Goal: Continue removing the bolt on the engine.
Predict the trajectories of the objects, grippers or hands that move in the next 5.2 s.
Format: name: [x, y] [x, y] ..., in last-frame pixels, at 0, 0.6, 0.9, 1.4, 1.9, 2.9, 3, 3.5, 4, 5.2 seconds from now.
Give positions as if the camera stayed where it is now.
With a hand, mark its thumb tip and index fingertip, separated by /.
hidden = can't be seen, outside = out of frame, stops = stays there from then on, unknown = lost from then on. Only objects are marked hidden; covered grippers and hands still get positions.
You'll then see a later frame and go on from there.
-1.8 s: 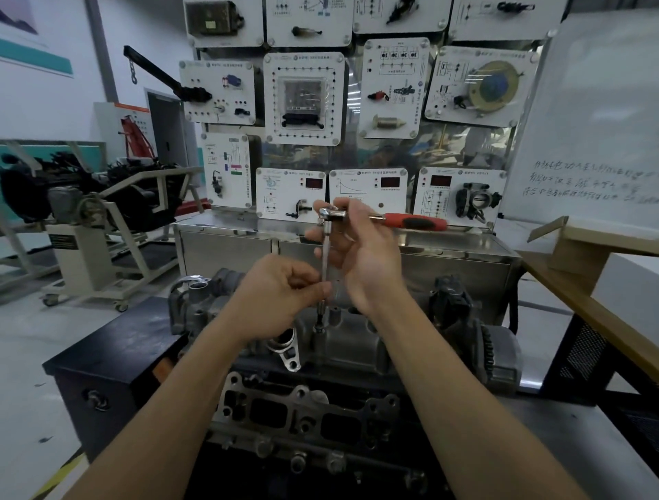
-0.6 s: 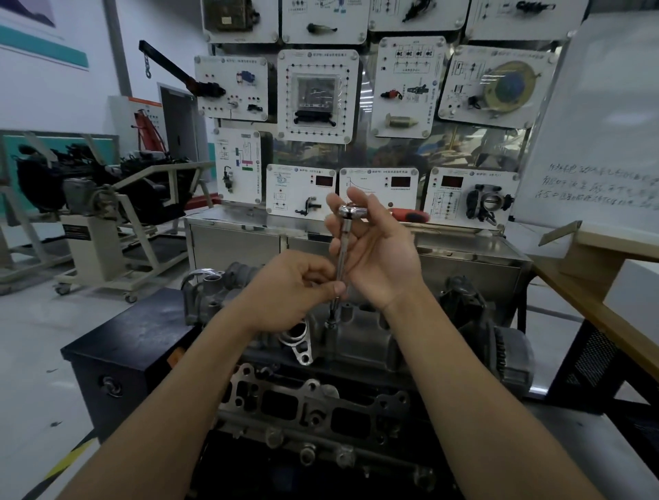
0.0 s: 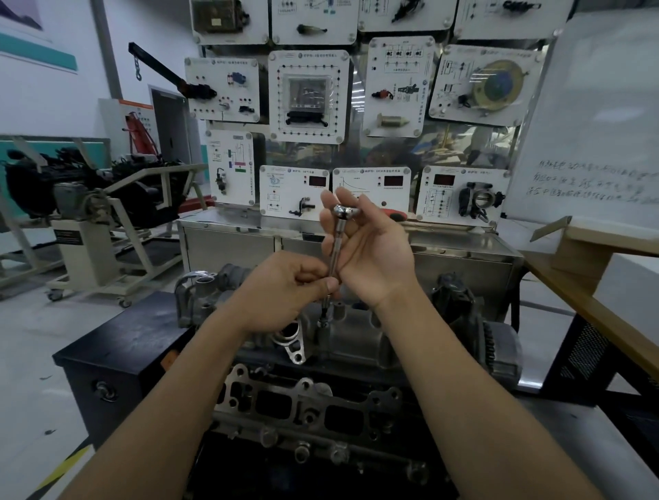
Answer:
red-handled ratchet wrench with extension: [346, 212] [342, 210] [342, 222] [357, 216] [346, 210] [337, 208] [344, 210] [337, 209] [343, 213] [326, 209]
left hand: [332, 280]/[332, 290] [331, 279]/[330, 292] [330, 282]/[321, 289] [334, 276]/[329, 287] [333, 282]/[333, 284] [337, 279]/[325, 287] [337, 278]/[335, 281] [318, 174]/[341, 236] [326, 173]/[368, 221] [308, 176]/[358, 218]
right hand: [354, 198]/[334, 193] [348, 198]/[333, 194] [321, 201]/[310, 219] [340, 197]/[327, 207] [356, 198]/[340, 198] [344, 197]/[326, 195] [348, 196]/[330, 193] [342, 196]/[321, 216] [338, 207]/[326, 200] [318, 217]/[325, 192]

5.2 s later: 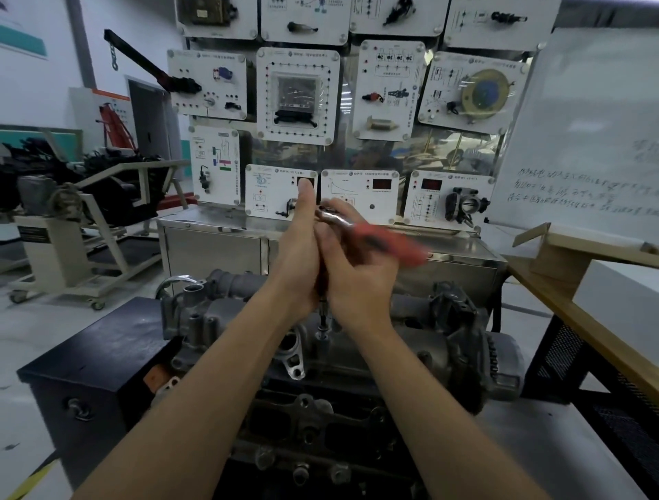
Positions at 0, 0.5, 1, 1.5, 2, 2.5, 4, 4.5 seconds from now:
red-handled ratchet wrench with extension: [329, 216] [347, 223] [341, 214] [335, 216] [335, 219] [334, 220] [332, 214] [338, 215]
left hand: [312, 181]/[361, 225] [335, 191]/[338, 240] [329, 175]/[322, 234] [341, 185]/[321, 241] [345, 200]/[350, 248] [343, 210]/[322, 240] [337, 203]/[311, 230] [354, 204]/[326, 229]
right hand: [321, 225]/[330, 198] [446, 197]/[402, 202] [369, 222]/[388, 229] [354, 208]/[357, 221] [335, 245]/[380, 251] [355, 223]/[358, 231] [356, 248]/[375, 254] [362, 227]/[374, 232]

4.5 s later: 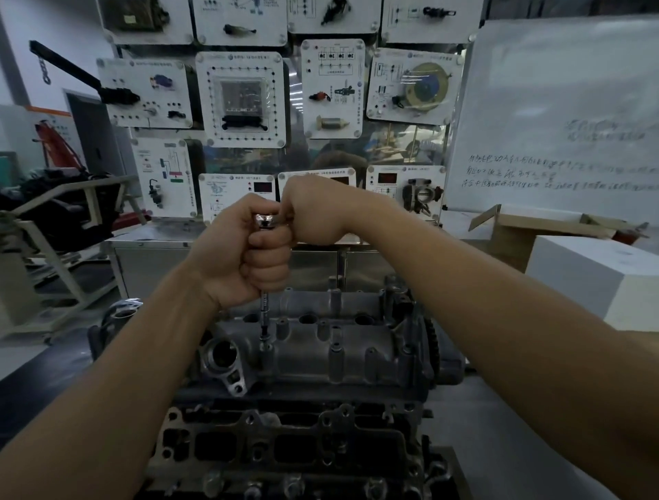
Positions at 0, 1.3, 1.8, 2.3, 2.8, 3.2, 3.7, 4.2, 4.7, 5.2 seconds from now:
red-handled ratchet wrench with extension: [267, 221] [284, 217] [285, 219] [271, 219] [275, 214] [273, 221] [272, 215] [268, 217] [277, 220] [259, 212]
left hand: [279, 208]/[249, 237] [277, 199]/[274, 235] [278, 204]/[282, 238] [259, 198]/[265, 237] [266, 205]/[261, 234] [289, 210]/[265, 242] [249, 191]/[265, 232] [276, 205]/[254, 238] [281, 208]/[264, 240] [259, 202]/[249, 235]
right hand: [298, 229]/[307, 234] [310, 251]/[325, 251] [294, 255]/[319, 260] [267, 247]/[306, 258] [284, 244]/[309, 247] [292, 220]/[292, 228] [303, 230]/[348, 242] [274, 228]/[260, 234] [295, 213]/[294, 226] [289, 203]/[276, 202]

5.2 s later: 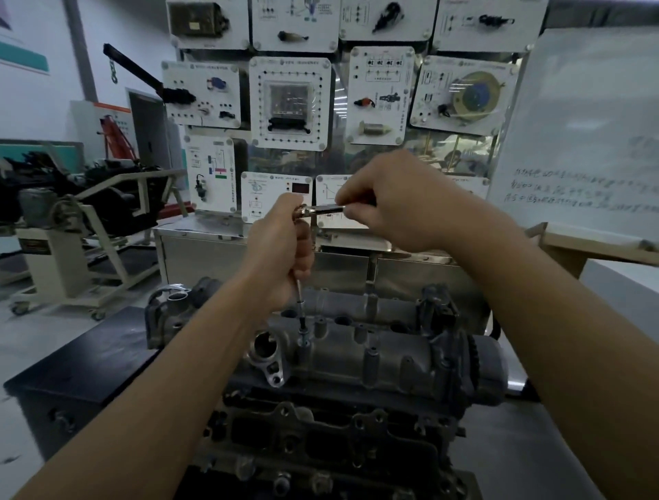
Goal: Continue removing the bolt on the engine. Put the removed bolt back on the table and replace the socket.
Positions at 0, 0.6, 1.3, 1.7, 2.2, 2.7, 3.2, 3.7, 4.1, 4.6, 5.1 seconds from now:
red-handled ratchet wrench with extension: [310, 211] [319, 214] [318, 214] [306, 191] [291, 217] [377, 180] outside outside outside [574, 255] [384, 221]
long metal bolt: [304, 340] [304, 340] [304, 340] [304, 340] [305, 333] [426, 249] outside hidden hidden hidden hidden
left hand: [310, 202]/[300, 233] [322, 204]/[316, 232] [325, 194]/[310, 235] [308, 171]/[292, 209] [286, 200]/[274, 238] [376, 163]/[365, 201] outside outside outside [588, 241]/[579, 278] [372, 203]/[361, 236]
right hand: [340, 205]/[326, 203] [354, 213]/[339, 216] [337, 216]/[327, 217] [345, 221]/[353, 199] [303, 320]/[299, 320] [437, 234]/[421, 239] outside outside outside [622, 308]/[625, 271] [461, 241]/[460, 235]

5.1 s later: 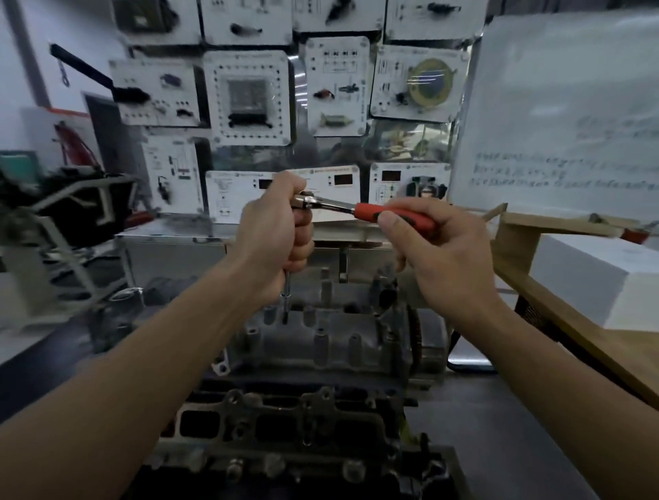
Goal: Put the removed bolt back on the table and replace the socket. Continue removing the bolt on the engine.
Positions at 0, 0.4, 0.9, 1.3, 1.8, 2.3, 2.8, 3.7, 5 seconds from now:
red-handled ratchet wrench with extension: [310, 201] [346, 219] [338, 214] [344, 220] [334, 219] [323, 215] [319, 218] [341, 215] [350, 220]
left hand: [304, 186]/[290, 217] [337, 206]/[329, 236] [331, 200]/[321, 231] [328, 191]/[328, 241] [328, 252]/[341, 259] [317, 268]/[340, 268] [328, 276]/[312, 292] [324, 275]/[334, 291] [331, 282]/[328, 289]
right hand: [382, 214]/[380, 209] [401, 211]/[383, 227] [393, 208]/[373, 221] [397, 216]/[380, 226] [385, 220]/[375, 229] [335, 195]/[305, 208] [323, 199]/[300, 199] [356, 202]/[333, 205] [334, 205]/[316, 204]

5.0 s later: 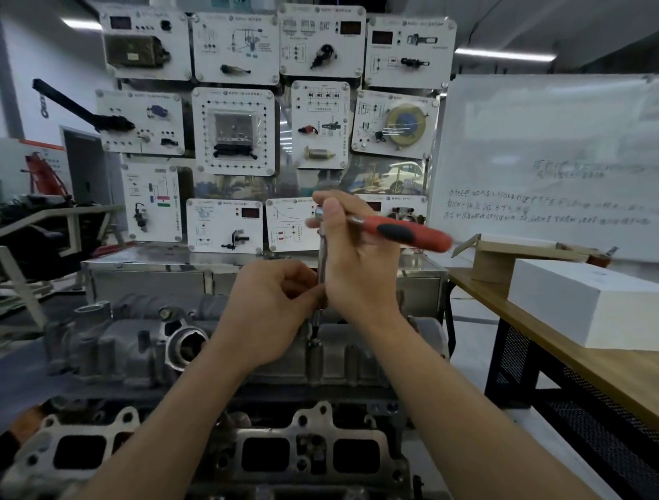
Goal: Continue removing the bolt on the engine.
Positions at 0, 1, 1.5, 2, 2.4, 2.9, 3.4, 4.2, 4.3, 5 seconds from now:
red-handled ratchet wrench with extension: [348, 220] [336, 216] [328, 215] [337, 213] [330, 217] [337, 212] [341, 218] [334, 214] [330, 215] [331, 204]
left hand: [326, 287]/[323, 294] [335, 283]/[322, 291] [321, 228]/[340, 239] [343, 231]/[324, 242] [326, 244]/[333, 253] [337, 244]/[328, 247] [331, 243]/[352, 247] [328, 245]/[346, 251] [322, 244]/[349, 252] [319, 244]/[340, 264]
right hand: [332, 202]/[314, 201] [365, 194]/[355, 198] [386, 189]/[377, 205] [370, 240]/[362, 221] [378, 215]/[356, 205] [404, 226]/[405, 203] [396, 226]/[399, 232] [406, 217]/[410, 218] [390, 217]/[386, 221] [403, 217]/[388, 219]

